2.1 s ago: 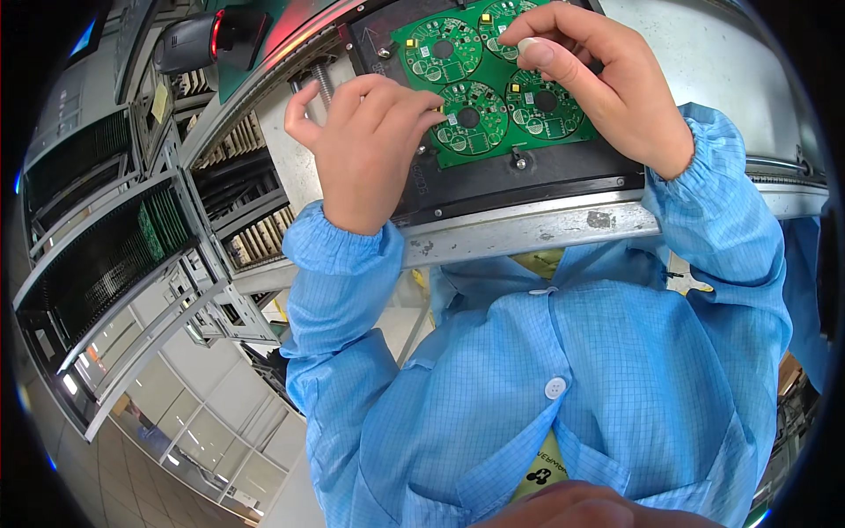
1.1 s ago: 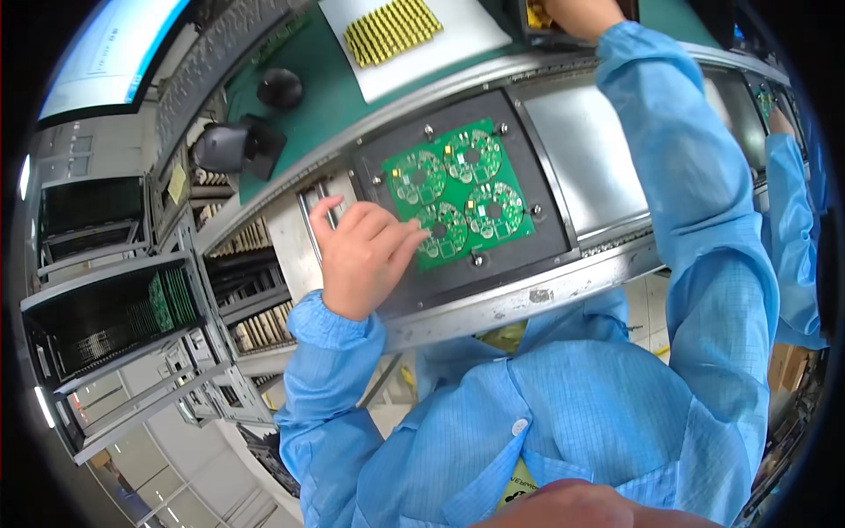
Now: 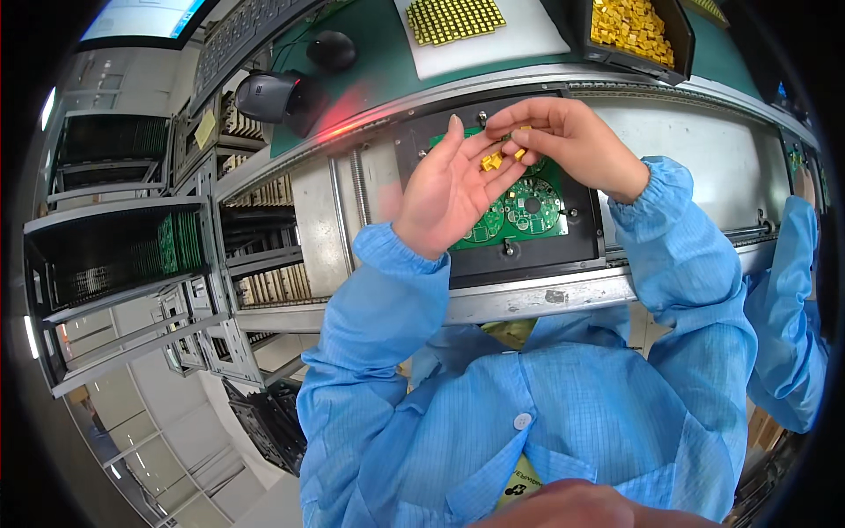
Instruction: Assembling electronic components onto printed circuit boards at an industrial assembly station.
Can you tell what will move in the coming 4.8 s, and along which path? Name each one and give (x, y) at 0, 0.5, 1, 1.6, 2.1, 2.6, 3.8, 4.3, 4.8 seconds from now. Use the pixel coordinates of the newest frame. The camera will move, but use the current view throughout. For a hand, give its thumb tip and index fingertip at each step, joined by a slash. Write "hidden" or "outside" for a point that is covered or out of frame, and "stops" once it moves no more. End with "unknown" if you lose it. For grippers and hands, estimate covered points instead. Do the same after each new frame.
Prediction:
yellow box capacitor: hidden hidden hidden hidden (612, 77) (585, 107) (531, 126) (530, 131) (553, 132)
yellow box capacitor: hidden hidden hidden hidden (500, 144) (505, 139) (495, 134) (498, 133) (531, 193)
left hand: (450, 116)/(512, 132) (476, 132)/(510, 126) (488, 143)/(511, 147) (483, 144)/(500, 139) (493, 154)/(495, 136) (495, 146)/(497, 137) (489, 141)/(487, 131) (487, 138)/(482, 130) (521, 198)/(525, 186)
right hand: (515, 136)/(491, 127) (515, 149)/(515, 139) (596, 23)/(606, 20) (602, 20)/(604, 19) (611, 81)/(588, 82) (574, 102)/(555, 99) (530, 126)/(526, 112) (533, 128)/(527, 117) (600, 102)/(585, 88)

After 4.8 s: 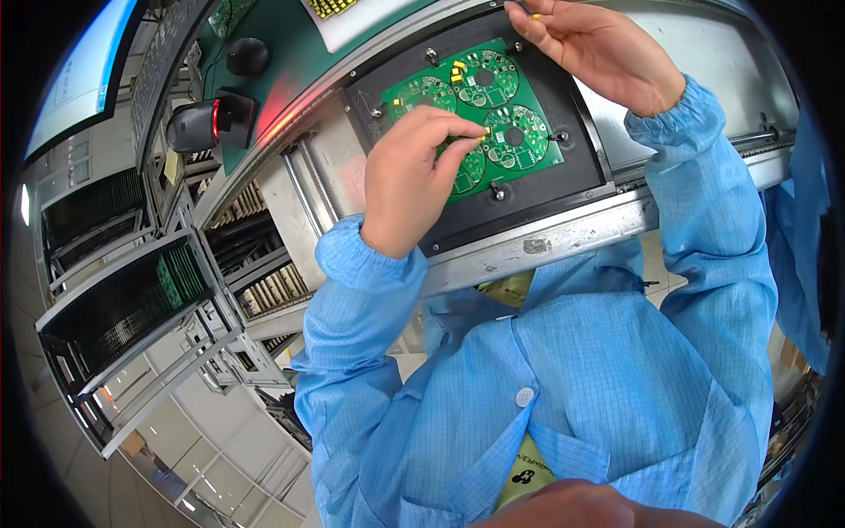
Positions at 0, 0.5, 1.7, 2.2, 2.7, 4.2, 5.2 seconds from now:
yellow box capacitor: (482, 137) hidden (474, 105) (476, 105) (475, 105) (485, 108) (486, 106)
handful of yellow capacitors: (537, 17) (560, 47) hidden (562, 91) (559, 94) (562, 99) (557, 88)
left hand: (472, 145)/(472, 131) (477, 146)/(482, 137) (467, 113)/(474, 99) (466, 116)/(462, 107) (475, 125)/(452, 109) (472, 124)/(464, 112) (465, 116)/(459, 103)
right hand: (535, 13)/(514, 3) (531, 8)/(502, 10) (502, 113)/(482, 96) (500, 111)/(485, 84) (500, 112)/(484, 94) (506, 108)/(486, 94) (504, 107)/(496, 101)

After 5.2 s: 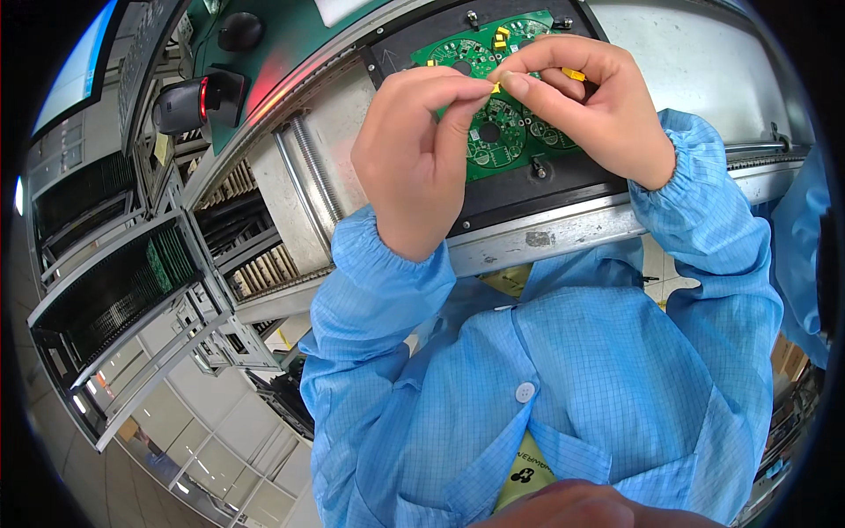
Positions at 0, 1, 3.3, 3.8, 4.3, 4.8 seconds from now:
yellow box capacitor: (495, 87) (476, 84) hidden hidden hidden hidden
handful of yellow capacitors: (573, 74) (601, 38) hidden hidden hidden hidden
left hand: (472, 97)/(466, 82) (442, 85)/(486, 74) unknown
right hand: (515, 90)/(506, 82) (556, 35)/(561, 26) unknown

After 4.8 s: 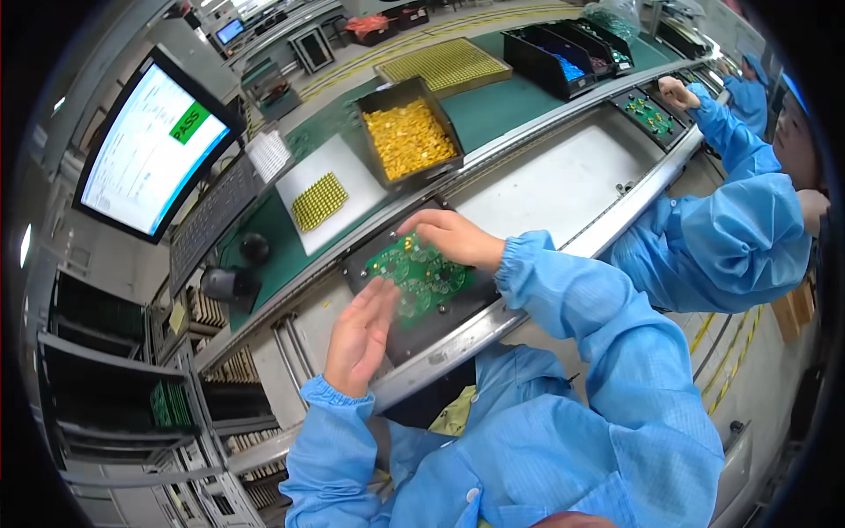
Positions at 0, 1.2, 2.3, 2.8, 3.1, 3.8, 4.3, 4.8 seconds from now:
yellow box capacitor: hidden (387, 257) (411, 272) stops
yellow box capacitor: hidden hidden hidden (417, 252) (422, 275) (417, 253) stops
left hand: (375, 297)/(381, 282) (383, 277)/(381, 269) (417, 294)/(415, 287) (412, 294)/(411, 283) (377, 281)/(375, 262) (361, 281)/(358, 271) (373, 278)/(372, 275) (374, 278)/(369, 274)
right hand: (420, 229)/(403, 229) (427, 195)/(421, 190) (416, 220)/(410, 216) (422, 250)/(414, 247) (431, 271)/(422, 267) (424, 257)/(422, 255) (417, 250)/(410, 249) (419, 253)/(415, 251)

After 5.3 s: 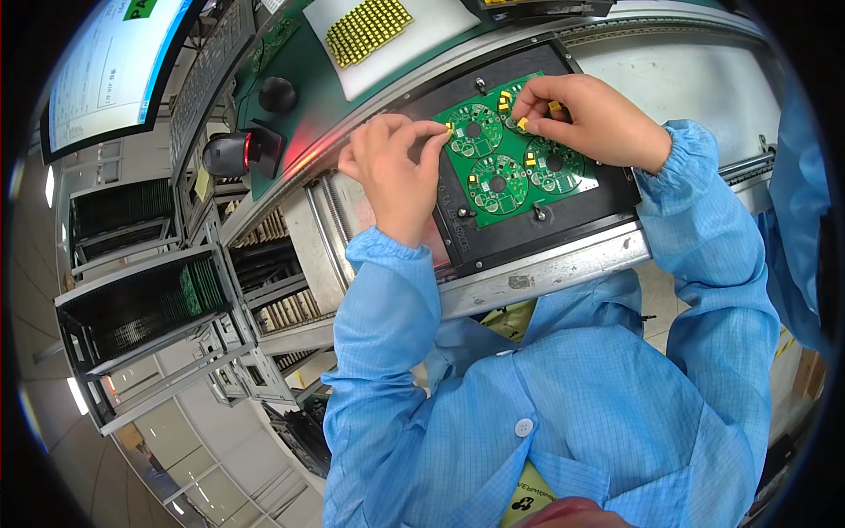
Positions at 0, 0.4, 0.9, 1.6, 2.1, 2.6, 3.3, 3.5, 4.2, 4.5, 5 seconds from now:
yellow box capacitor: (523, 123) (527, 124) (531, 127) (532, 127) (548, 133) (549, 142) (567, 138) stops
yellow box capacitor: (450, 129) (452, 129) (456, 128) (462, 128) (463, 126) (483, 119) stops
yellow box capacitor: hidden hidden hidden hidden hidden hidden (472, 124) (474, 119) (482, 102) (486, 95) (472, 112)
left hand: (446, 140)/(439, 136) (447, 138)/(441, 136) (451, 137)/(445, 134) (457, 133)/(452, 131) (458, 132)/(452, 132) (456, 137)/(446, 126) (444, 165)/(443, 159) (446, 163)/(445, 159) (448, 164)/(447, 156) (451, 166)/(444, 146) (466, 123)/(463, 109)
right hand: (533, 125)/(527, 116) (538, 127)/(531, 117) (541, 128)/(531, 118) (542, 127)/(533, 117) (557, 134)/(551, 124) (563, 143)/(553, 132) (492, 123)/(474, 111) (495, 118)/(478, 114) (506, 116)/(476, 111) (489, 97)/(464, 85) (483, 106)/(454, 80)

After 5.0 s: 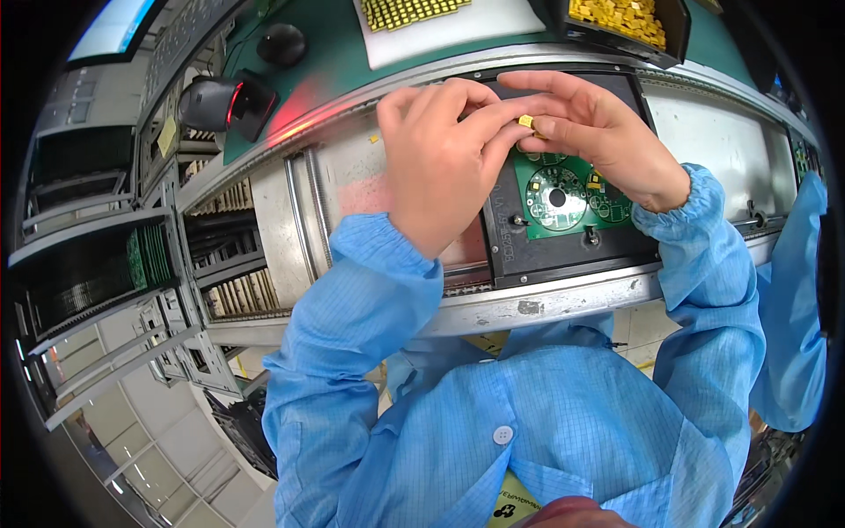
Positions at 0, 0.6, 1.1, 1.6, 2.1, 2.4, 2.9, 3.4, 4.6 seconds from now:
yellow box capacitor: (526, 121) (537, 111) (543, 113) hidden hidden hidden (578, 123) stops
yellow box capacitor: hidden (587, 85) (589, 75) (585, 76) (575, 82) (557, 101) (532, 171) (543, 191) (556, 189)
left hand: (513, 131)/(518, 116) (508, 106)/(513, 110) (515, 105)/(519, 110) (520, 110)/(524, 117) (516, 110)/(530, 105) (558, 118)/(559, 99) (524, 173)/(525, 164) (530, 192)/(535, 189) (510, 192)/(521, 185)
right hand: (540, 119)/(507, 81) (599, 82)/(573, 66) (601, 77)/(573, 66) (595, 79)/(571, 65) (589, 87)/(567, 71) (575, 107)/(563, 78) (612, 56)/(599, 27) (633, 52)/(627, 28) (579, 176)/(575, 164)

